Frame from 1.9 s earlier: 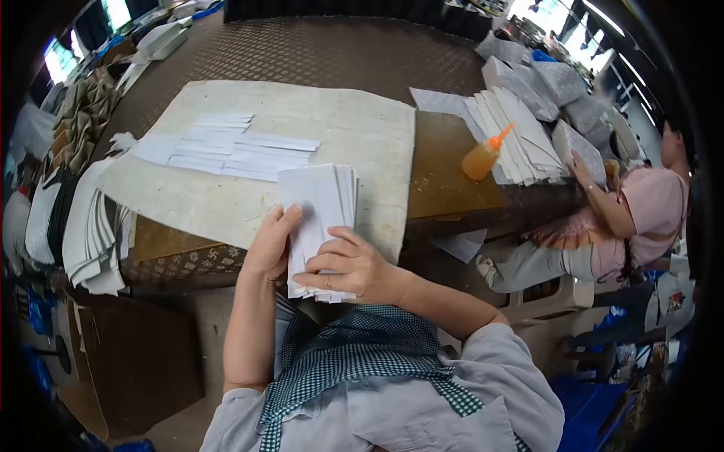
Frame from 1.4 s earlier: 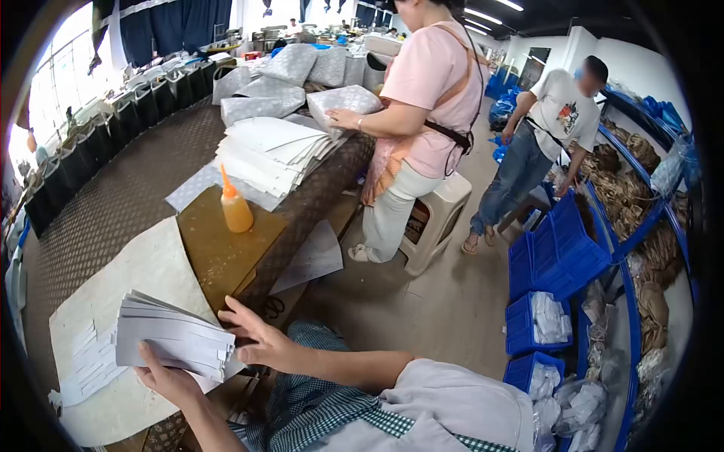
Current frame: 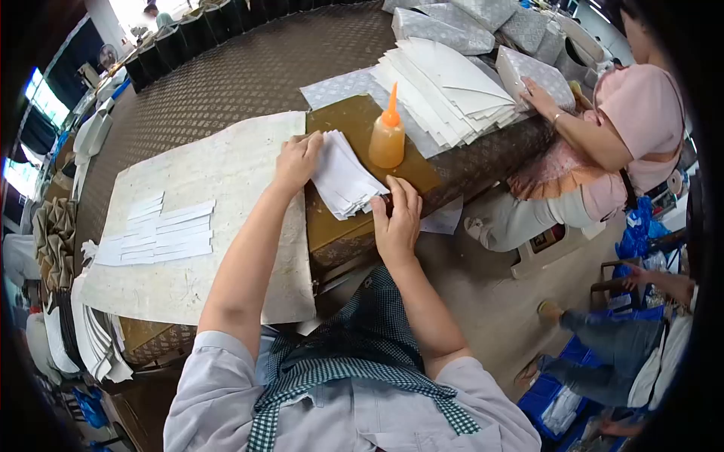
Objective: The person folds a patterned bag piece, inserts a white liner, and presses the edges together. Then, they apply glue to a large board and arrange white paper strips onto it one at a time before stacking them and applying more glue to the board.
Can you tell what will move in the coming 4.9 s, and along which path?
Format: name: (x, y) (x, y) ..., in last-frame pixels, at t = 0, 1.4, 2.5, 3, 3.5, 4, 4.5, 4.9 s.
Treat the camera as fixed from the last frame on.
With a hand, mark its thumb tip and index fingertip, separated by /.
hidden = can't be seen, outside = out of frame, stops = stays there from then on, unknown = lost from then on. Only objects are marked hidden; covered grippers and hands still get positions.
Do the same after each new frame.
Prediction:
stack of white paper strips: (345, 175) (308, 190) (320, 180) stops
large off-white board: (204, 220) (175, 264) (175, 273) (181, 265) (178, 270) (183, 281) stops
bunch of white paper strips: (183, 232) (183, 232) (183, 232) (183, 232) (183, 232) (151, 272) (151, 272) (146, 263)
left hand: (320, 140)/(317, 133) (111, 358)/(115, 340) (193, 377)/(189, 367) (137, 352)/(140, 351) (180, 359)/(180, 349) (197, 373)/(202, 364) (207, 388)/(227, 394) (182, 375)/(198, 373)
right hand: (373, 200)/(392, 178) (301, 224)/(293, 201) (250, 289)/(243, 266) (266, 355)/(269, 355) (150, 298)/(139, 281) (155, 306)/(150, 298) (143, 287)/(144, 283) (135, 275)/(138, 273)

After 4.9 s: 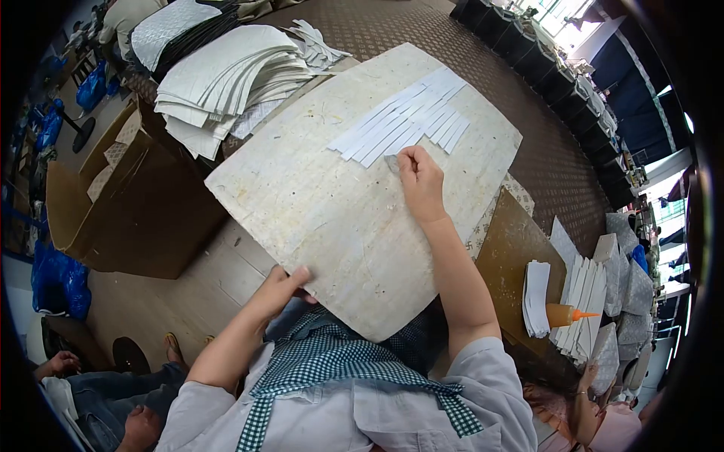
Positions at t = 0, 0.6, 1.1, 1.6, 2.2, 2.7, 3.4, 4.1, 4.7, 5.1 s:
large off-white board: (368, 183) (361, 183) (359, 183) (363, 183) (357, 183) (357, 184) (358, 184) (357, 182) (359, 168) (362, 179)
bunch of white paper strips: (376, 138) (369, 131) (372, 131) (408, 115) (359, 132) (360, 128) (365, 122) stops
right hand: (403, 157)/(403, 158) (364, 152)/(368, 149) (352, 171)/(356, 163) (432, 111)/(430, 109) (328, 165)/(335, 150) (332, 162)/(334, 149) (328, 155)/(332, 150) (336, 165)/(337, 151) (336, 159)/(331, 149) (334, 158)/(334, 150)

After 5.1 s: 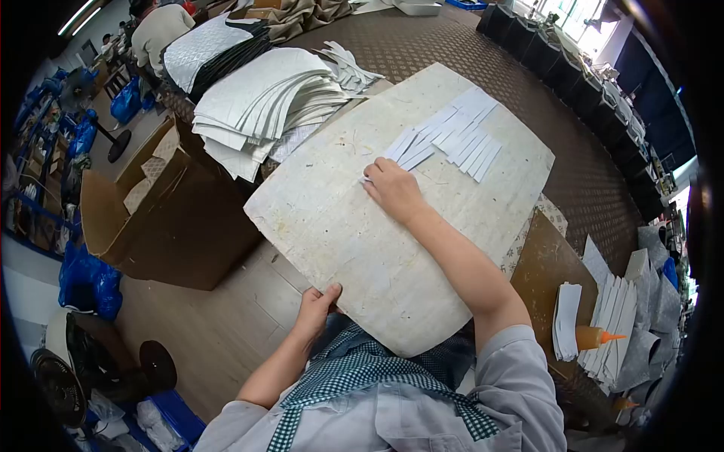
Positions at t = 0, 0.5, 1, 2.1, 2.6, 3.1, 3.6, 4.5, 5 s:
large off-white board: (398, 203) (404, 202) (435, 200) (431, 220) (381, 219) (381, 216) (376, 218) stops
bunch of white paper strips: (399, 148) (457, 115) (590, 270) (573, 313) stops
bunch of white paper strips: (462, 144) (462, 144) (462, 144) (462, 144) (462, 144) (438, 161) (552, 150) (457, 157) (458, 156)
left hand: (338, 286)/(342, 293) (334, 285)/(338, 287) (338, 280)/(338, 279) (367, 323)/(358, 293) (265, 299)/(259, 279) (268, 298)/(262, 280) stops
right hand: (370, 183)/(370, 176) (482, 109)/(478, 105) (603, 321)/(604, 311) (535, 286)/(545, 267) (450, 263)/(462, 254) (434, 203)/(441, 198) (572, 160)/(569, 159) (421, 188)/(429, 181) (430, 189)/(434, 184)

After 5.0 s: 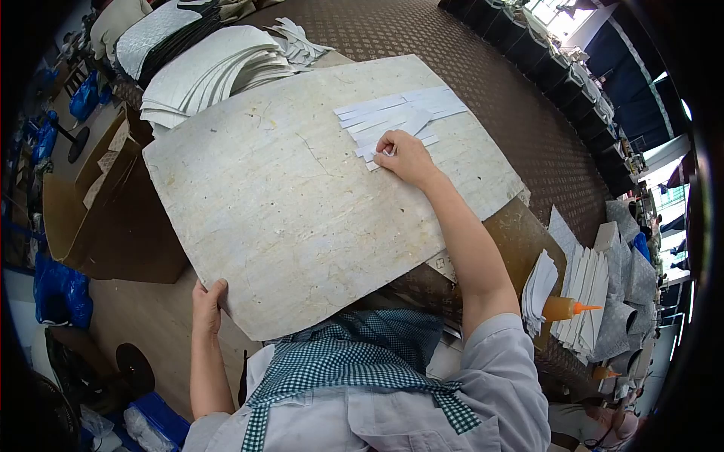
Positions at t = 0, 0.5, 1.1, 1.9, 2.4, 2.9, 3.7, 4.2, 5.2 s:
bunch of white paper strips: (411, 125) (413, 124) (424, 137) (414, 139) (419, 137) (412, 115) (400, 117) stops
left hand: (222, 279)/(215, 265) (181, 242)/(168, 218) (360, 199)/(358, 179) stops
right hand: (379, 158)/(383, 153) (381, 149)/(384, 146) (383, 141)/(393, 136) (369, 159)/(374, 154) (384, 146)/(387, 142) (405, 113)/(407, 110) (358, 139)/(367, 131) (358, 149)/(365, 135) (356, 142)/(362, 132)

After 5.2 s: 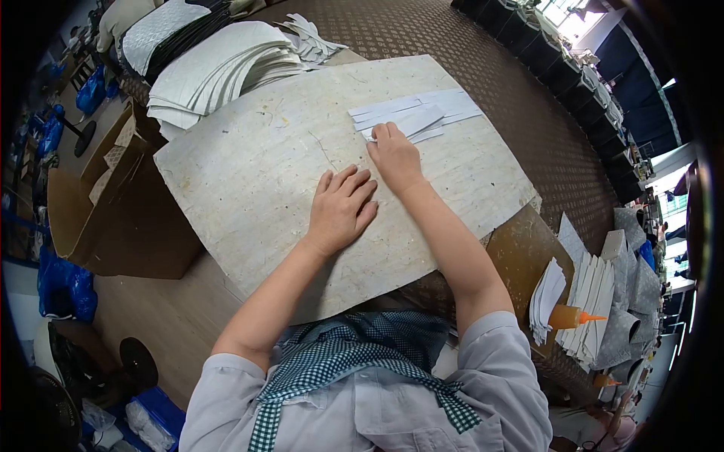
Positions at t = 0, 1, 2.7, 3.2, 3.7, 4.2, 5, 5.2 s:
large off-white board: (337, 181) (337, 181) (337, 181) (337, 181) (337, 181) (337, 181) (337, 181) (367, 170)
bunch of white paper strips: (416, 122) (490, 89) (406, 100) (411, 99) (424, 63) (489, 172) (548, 296) (551, 293)
right hand: (371, 145)/(377, 135) (490, 81)/(489, 79) (362, 123)/(365, 116) (380, 105)/(381, 97) (433, 65)/(435, 56) (547, 191)/(540, 172) (544, 335)/(549, 330) (547, 334)/(555, 327)

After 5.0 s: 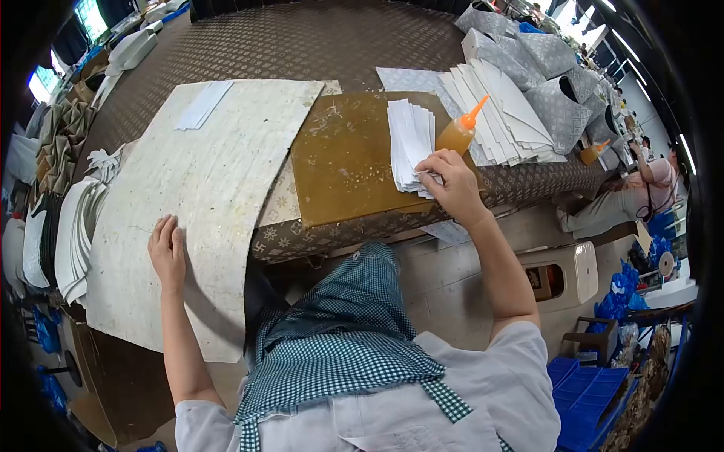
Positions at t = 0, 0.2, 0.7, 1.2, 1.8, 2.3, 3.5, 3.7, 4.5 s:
large off-white board: (198, 203) (198, 204) (204, 208) (204, 225) (196, 220) stops
small bunch of white paper strips: (205, 105) (205, 105) (205, 105) (205, 105) (234, 126) (239, 125) (236, 128) (245, 116) (246, 96)
left hand: (176, 229)/(172, 218) (190, 240)/(176, 216) (255, 233)/(235, 200) (225, 262)/(214, 238) (210, 232)/(204, 219) stops
right hand: (424, 177)/(423, 168) (423, 174)/(427, 159) (405, 145)/(415, 122) (210, 169)/(215, 151) (208, 164)/(216, 150) (215, 159)/(217, 150) (214, 124)/(220, 123) (206, 137)/(213, 133) (225, 77)/(227, 79)

